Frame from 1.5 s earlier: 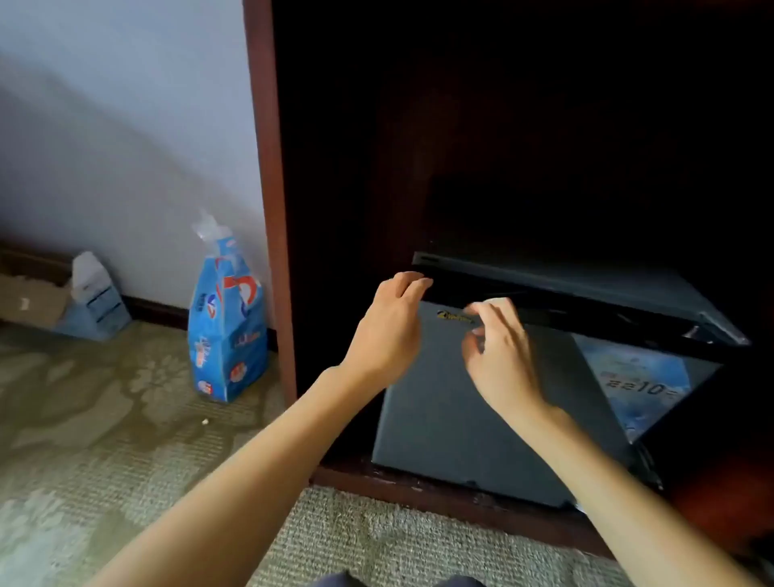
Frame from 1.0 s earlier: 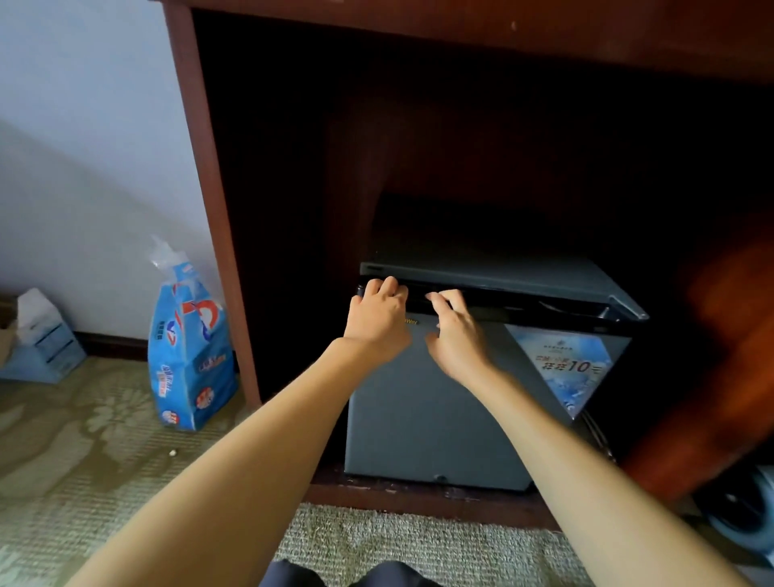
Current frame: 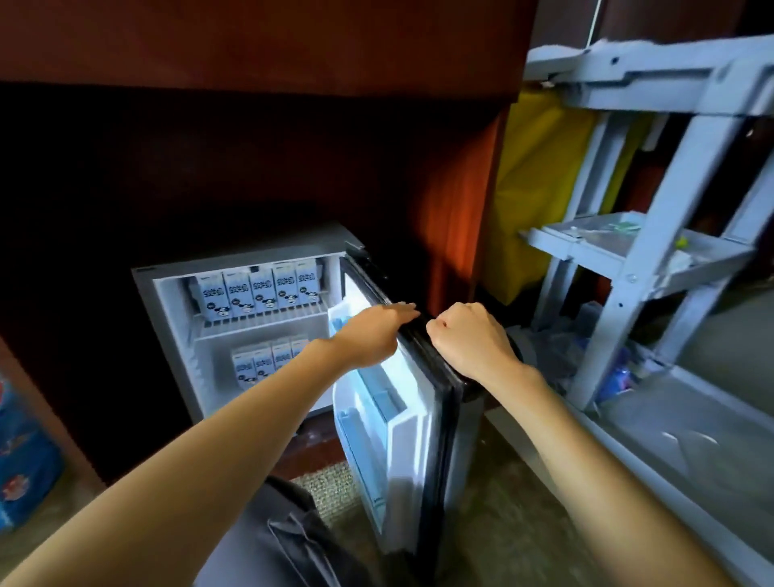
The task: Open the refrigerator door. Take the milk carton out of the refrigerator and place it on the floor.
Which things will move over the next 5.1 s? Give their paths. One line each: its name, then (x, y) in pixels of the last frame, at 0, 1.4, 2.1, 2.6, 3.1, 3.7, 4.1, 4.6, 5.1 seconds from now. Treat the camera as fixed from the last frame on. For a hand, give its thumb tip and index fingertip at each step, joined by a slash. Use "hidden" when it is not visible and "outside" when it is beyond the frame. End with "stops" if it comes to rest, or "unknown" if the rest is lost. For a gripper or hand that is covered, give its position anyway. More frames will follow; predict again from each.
mini refrigerator door: (393, 418) (439, 337) (446, 329) stops
blue and white milk carton: (213, 297) (213, 297) (213, 297) (213, 297) (214, 297) (209, 304) (250, 302) (410, 435) outside
blue and white milk carton: (307, 281) (307, 281) (307, 281) (307, 281) (312, 279) (310, 286) (325, 291) (477, 441) outside
left hand: (379, 325)/(420, 299) (419, 262)/(428, 241) (254, 318)/(264, 332) (231, 318)/(206, 312) (229, 305)/(202, 299) (223, 315)/(202, 313) (267, 311)/(248, 302) (427, 425)/(404, 413) outside/(507, 570)
right hand: (438, 320)/(450, 342) (467, 254)/(474, 240) (316, 312)/(311, 315) (306, 300)/(320, 294) (304, 291)/(322, 286) (298, 304)/(314, 295) (310, 307)/(330, 290) (461, 445)/(488, 438) outside

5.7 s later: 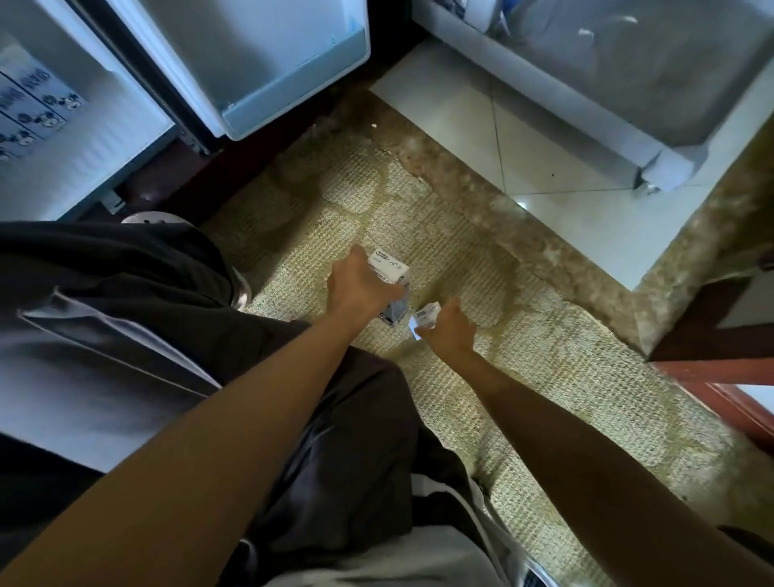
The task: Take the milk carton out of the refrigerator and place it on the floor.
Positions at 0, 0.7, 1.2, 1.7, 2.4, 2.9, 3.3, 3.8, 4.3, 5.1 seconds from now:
blue and white milk carton: (391, 283) (469, 248) (469, 280) stops
blue and white milk carton: outside outside outside outside outside outside outside outside outside (34, 107)
blue and white milk carton: outside outside outside outside outside outside outside outside outside (206, 112)
left hand: (404, 287)/(375, 268) (410, 265)/(411, 250) (407, 279)/(412, 278) (383, 243)/(389, 247) outside outside outside outside outside (104, 69)/(53, 83)
right hand: (417, 328)/(446, 304) (458, 254)/(474, 238) (475, 288)/(485, 275) (449, 241)/(476, 199) outside outside outside outside outside (204, 123)/(248, 107)

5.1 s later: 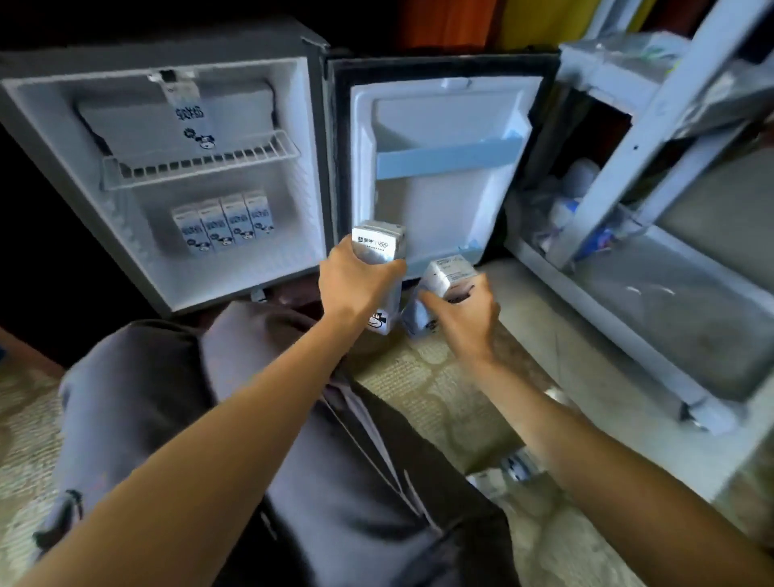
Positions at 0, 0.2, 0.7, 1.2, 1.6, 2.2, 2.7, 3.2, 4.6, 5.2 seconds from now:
blue and white milk carton: (379, 274) (486, 351) (542, 466) (532, 469) (527, 465) (598, 506) (568, 504) (565, 494) stops
blue and white milk carton: (438, 292) (520, 358) (563, 514) (518, 544) (520, 545) stops
left hand: (403, 261)/(381, 262) (512, 333)/(483, 328) (549, 457)/(519, 423) (533, 479)/(511, 440) (537, 474)/(514, 439) (530, 462)/(520, 458) (517, 464)/(517, 470) (508, 411)/(508, 414) (189, 148)/(163, 132) (201, 135)/(170, 125)
right hand: (419, 292)/(450, 291) (503, 351)/(535, 357) (550, 498)/(576, 482) (520, 546)/(535, 512) (487, 501)/(507, 468) (586, 503)/(606, 496) (557, 510)/(578, 507) (562, 445)/(562, 433) (220, 148)/(213, 124) (217, 158)/(204, 137)

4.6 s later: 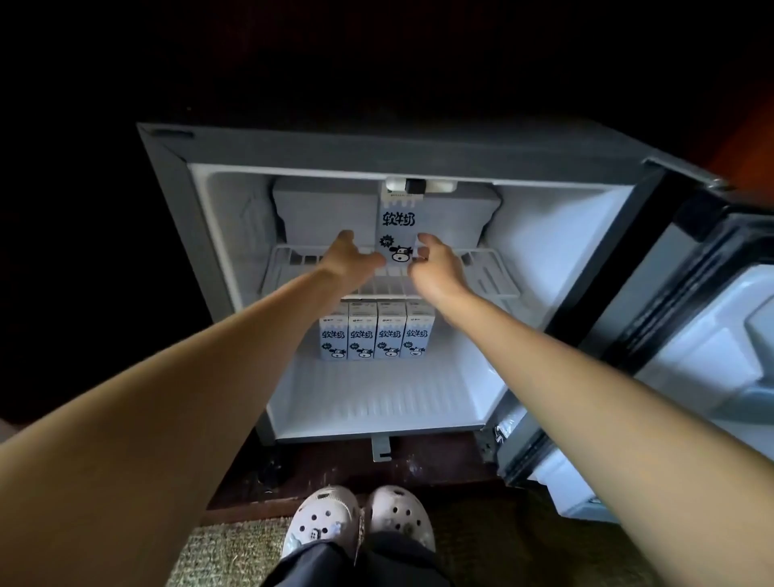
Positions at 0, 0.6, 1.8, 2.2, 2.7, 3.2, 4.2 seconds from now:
blue and white milk carton: (398, 228) (397, 243) outside outside outside outside hidden
left hand: (383, 265)/(355, 233) (408, 257)/(375, 236) outside outside outside outside (383, 455)/(378, 439)
right hand: (419, 270)/(418, 234) (412, 285)/(403, 250) outside outside outside outside (477, 458)/(467, 434)

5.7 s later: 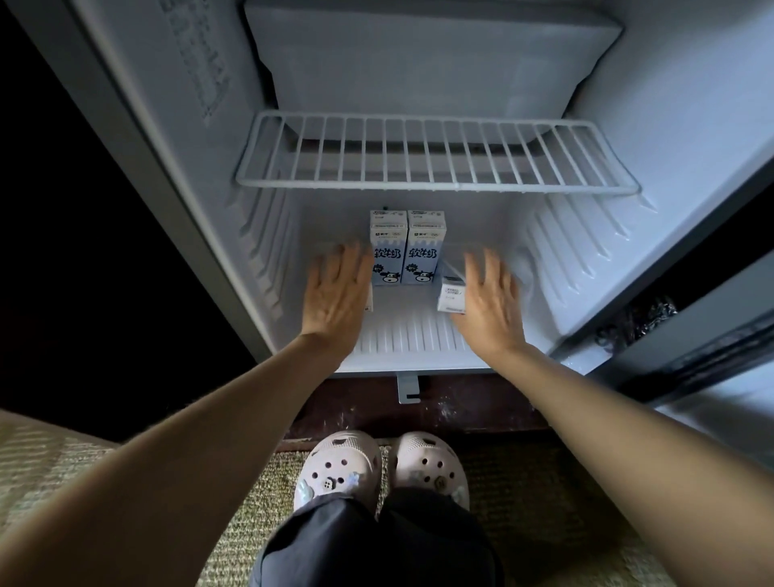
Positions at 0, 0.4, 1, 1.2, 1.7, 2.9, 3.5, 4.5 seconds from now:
blue and white milk carton: (360, 290) (354, 290) (484, 399) outside hidden hidden hidden outside
blue and white milk carton: (453, 288) (456, 291) (638, 456) outside hidden hidden hidden hidden
left hand: (347, 308)/(365, 247) (334, 294)/(348, 274) (503, 442)/(487, 393) unknown
right hand: (462, 317)/(470, 260) (460, 300)/(459, 271) (663, 475)/(675, 408) outside unknown

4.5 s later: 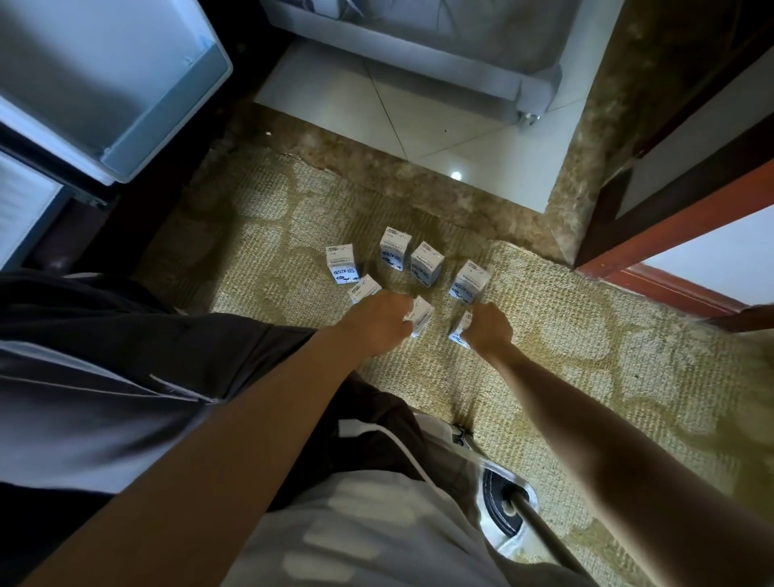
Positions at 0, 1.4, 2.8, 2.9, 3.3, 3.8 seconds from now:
left hand: (409, 314)/(401, 314) outside outside outside outside outside
right hand: (467, 327)/(472, 309) outside outside outside outside outside

